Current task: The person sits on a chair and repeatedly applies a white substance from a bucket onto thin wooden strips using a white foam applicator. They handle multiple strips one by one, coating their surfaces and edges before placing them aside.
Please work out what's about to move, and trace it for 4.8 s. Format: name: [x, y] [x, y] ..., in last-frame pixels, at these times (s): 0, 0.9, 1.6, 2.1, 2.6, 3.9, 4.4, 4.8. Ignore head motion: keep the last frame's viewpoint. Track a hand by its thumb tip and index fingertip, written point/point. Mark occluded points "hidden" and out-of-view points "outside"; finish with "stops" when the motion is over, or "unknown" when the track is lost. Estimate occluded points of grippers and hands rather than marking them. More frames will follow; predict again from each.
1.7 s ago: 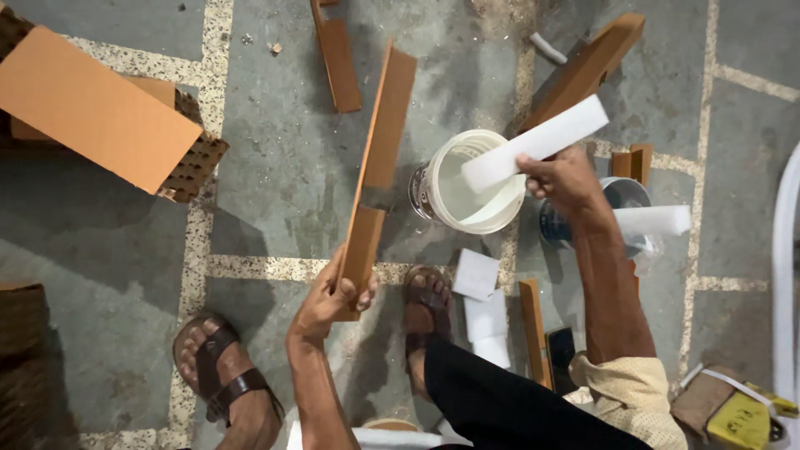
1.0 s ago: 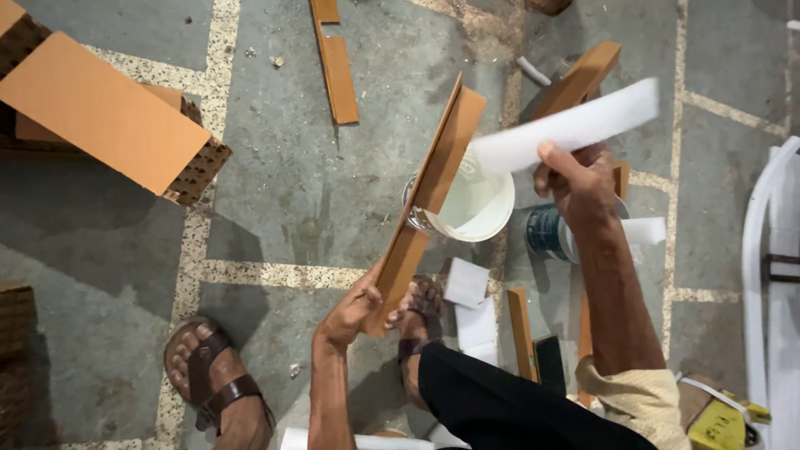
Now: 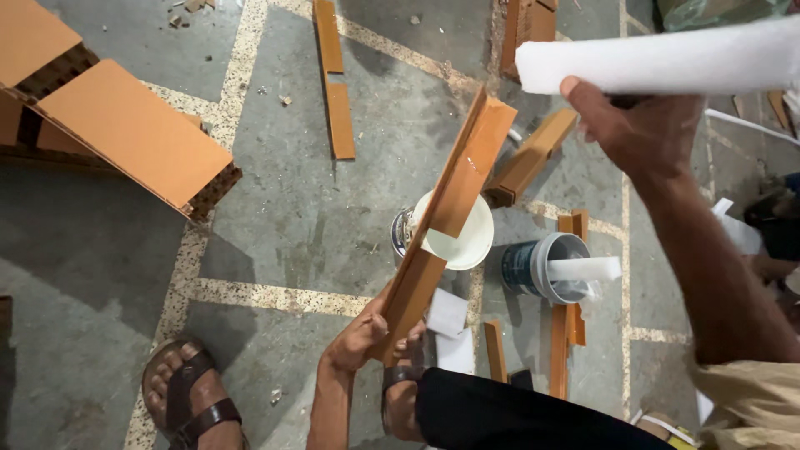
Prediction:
notched brown L-shaped strip: [444, 225] [447, 224] [461, 228] [455, 229] [448, 228] [450, 227] [442, 225] [443, 225]
white foam applicator strip: [656, 63] [527, 222] [654, 84] [625, 104] [686, 126] [650, 100] [605, 117] [575, 158]
left hand: [374, 322]/[418, 278] [364, 311]/[420, 300] [388, 327]/[418, 264] [405, 332]/[414, 262] [392, 324]/[410, 257] stops
right hand: [579, 84]/[587, 82] [481, 234]/[476, 213] [577, 121]/[587, 130] [559, 146]/[560, 143] [588, 149]/[598, 133] [576, 122]/[583, 119] [544, 144]/[547, 135] [517, 183]/[519, 164]

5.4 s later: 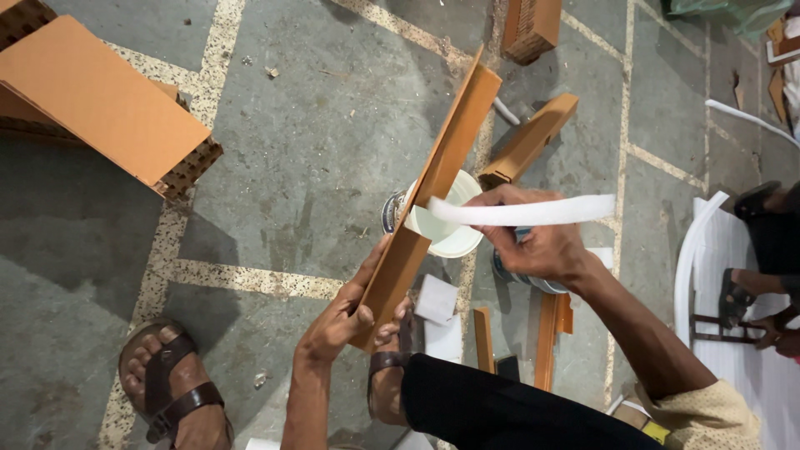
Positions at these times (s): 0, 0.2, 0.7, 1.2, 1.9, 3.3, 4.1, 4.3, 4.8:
notched brown L-shaped strip: [425, 202] [423, 201] [430, 200] [422, 199] [391, 188] [358, 186] [334, 204] [330, 214] [313, 220]
white foam applicator strip: [522, 212] [532, 205] [550, 135] [502, 179] [513, 166] [421, 209] [391, 271] [397, 288] [423, 272]
left hand: [369, 313]/[392, 239] [365, 312]/[391, 238] [383, 312]/[395, 238] [379, 309]/[391, 236] [358, 295]/[378, 232] [352, 297]/[352, 227] [322, 264]/[345, 230] [335, 268]/[343, 228] [316, 263]/[330, 229]
right hand: [482, 227]/[471, 212] [488, 230]/[478, 214] [497, 166]/[495, 147] [460, 213]/[456, 194] [462, 211]/[456, 194] [385, 220]/[385, 205] [391, 309]/[369, 303] [390, 323]/[368, 313] [411, 311]/[386, 304]

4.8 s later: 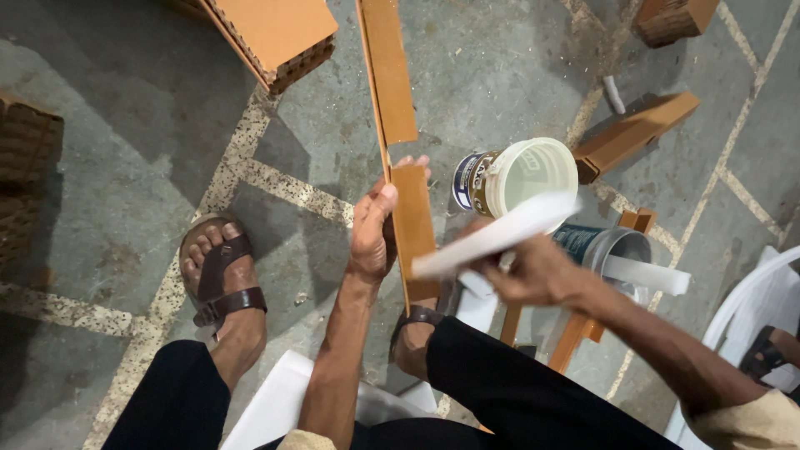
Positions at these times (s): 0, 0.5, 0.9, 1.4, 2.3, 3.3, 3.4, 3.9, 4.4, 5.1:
notched brown L-shaped strip: [398, 148] [404, 146] [392, 161] [383, 168] [392, 166] [378, 137] stops
white foam applicator strip: [498, 234] [485, 202] [521, 219] [538, 155] [528, 157] [464, 188] [444, 206] [411, 155] [421, 203] [449, 153]
left hand: [390, 191]/[409, 162] [394, 195]/[410, 163] [370, 169]/[400, 157] [358, 185]/[389, 187] [380, 183]/[391, 184] [385, 194]/[398, 199] [385, 191]/[399, 196] [384, 195]/[395, 196] stops
right hand: [472, 268]/[449, 253] [463, 229]/[441, 216] [496, 242]/[484, 227] [524, 168]/[524, 161] [515, 170]/[517, 170] [453, 214]/[447, 207] [437, 225]/[432, 211] [411, 175]/[411, 160] [434, 227]/[422, 223] [443, 190]/[431, 181]

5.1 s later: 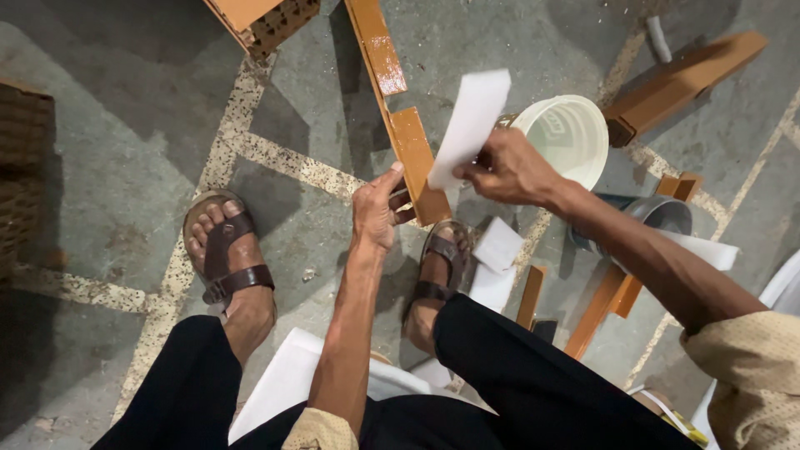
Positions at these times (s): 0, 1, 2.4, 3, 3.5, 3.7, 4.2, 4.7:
notched brown L-shaped strip: [395, 108] [388, 96] [338, 151] [331, 144] [345, 149] [353, 151] [364, 145] [368, 140]
white foam applicator strip: [470, 127] [469, 174] [522, 136] [442, 173] [485, 167] [459, 185] [522, 173] [512, 153]
left hand: [396, 167]/[411, 170] [383, 161]/[367, 128] [243, 159]/[284, 147] [266, 181]/[300, 128] [330, 176]/[310, 111] [344, 173]/[320, 112] [365, 171]/[333, 112] [371, 170]/[338, 109]
right hand: [462, 170]/[449, 159] [462, 225]/[448, 210] [446, 176]/[450, 155] [389, 169]/[385, 140] [405, 166]/[408, 138] [389, 171]/[393, 136] [438, 156]/[442, 126] [436, 147]/[441, 124]

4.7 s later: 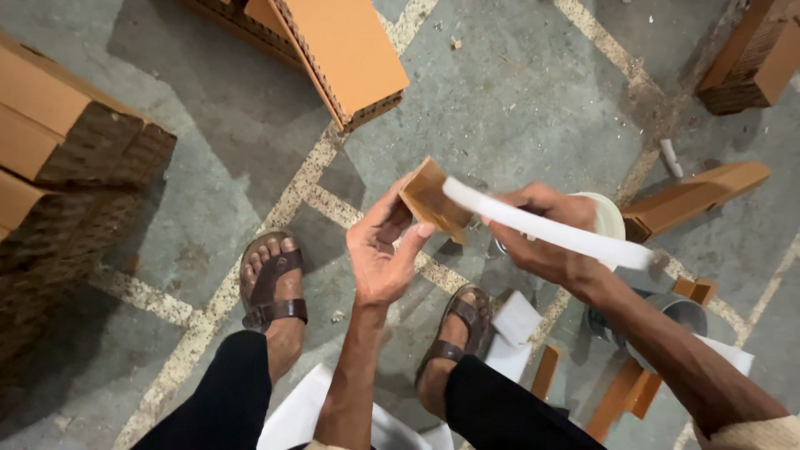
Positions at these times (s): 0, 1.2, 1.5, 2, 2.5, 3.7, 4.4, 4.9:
notched brown L-shaped strip: [432, 202] [444, 186] [442, 226] [446, 234] [416, 242] [410, 233] [412, 231] [400, 222]
white foam applicator strip: [548, 229] [527, 215] [521, 177] [512, 162] [437, 133] [411, 138] [430, 211] [433, 113]
left hand: [432, 225]/[413, 176] [450, 219]/[455, 220] [447, 227]/[455, 227] [423, 243]/[443, 237] [393, 245]/[410, 248] [394, 248]/[407, 252] [397, 247]/[408, 247] [381, 239]/[395, 240]
right hand: [486, 216]/[493, 199] [485, 227]/[499, 217] [479, 208]/[484, 196] [475, 194]/[481, 186] [426, 165]/[428, 155] [424, 168]/[411, 159] [431, 242]/[422, 234] [412, 150]/[418, 138]

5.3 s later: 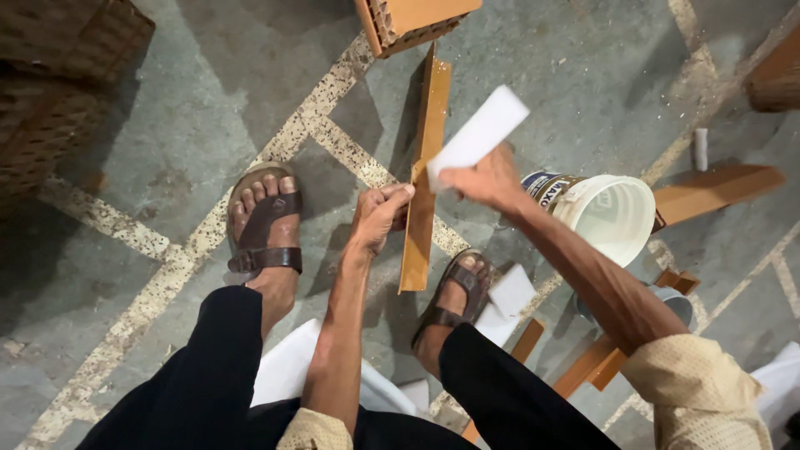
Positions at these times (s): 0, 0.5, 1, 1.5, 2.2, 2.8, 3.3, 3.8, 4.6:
notched brown L-shaped strip: [425, 172] [426, 165] [431, 162] [432, 161] [431, 161] [428, 157] [432, 155] [441, 147] [455, 146]
white foam applicator strip: [478, 135] [502, 70] [467, 139] [493, 106] [510, 142] [462, 223] [709, 204] [632, 195] [637, 232]
left hand: [407, 190]/[417, 189] [405, 184]/[417, 196] [413, 182]/[418, 204] [414, 179]/[420, 196] [412, 180]/[424, 194] [410, 179]/[422, 192] [403, 175]/[421, 188] [415, 186]/[428, 188] [437, 195]/[450, 193]
right hand: [444, 173]/[449, 168] [464, 113]/[470, 101] [439, 177]/[441, 167] [454, 148]/[453, 138] [469, 168]/[470, 149] [453, 248]/[444, 236] [621, 211]/[631, 194] [597, 205]/[606, 193] [620, 248]/[616, 253]

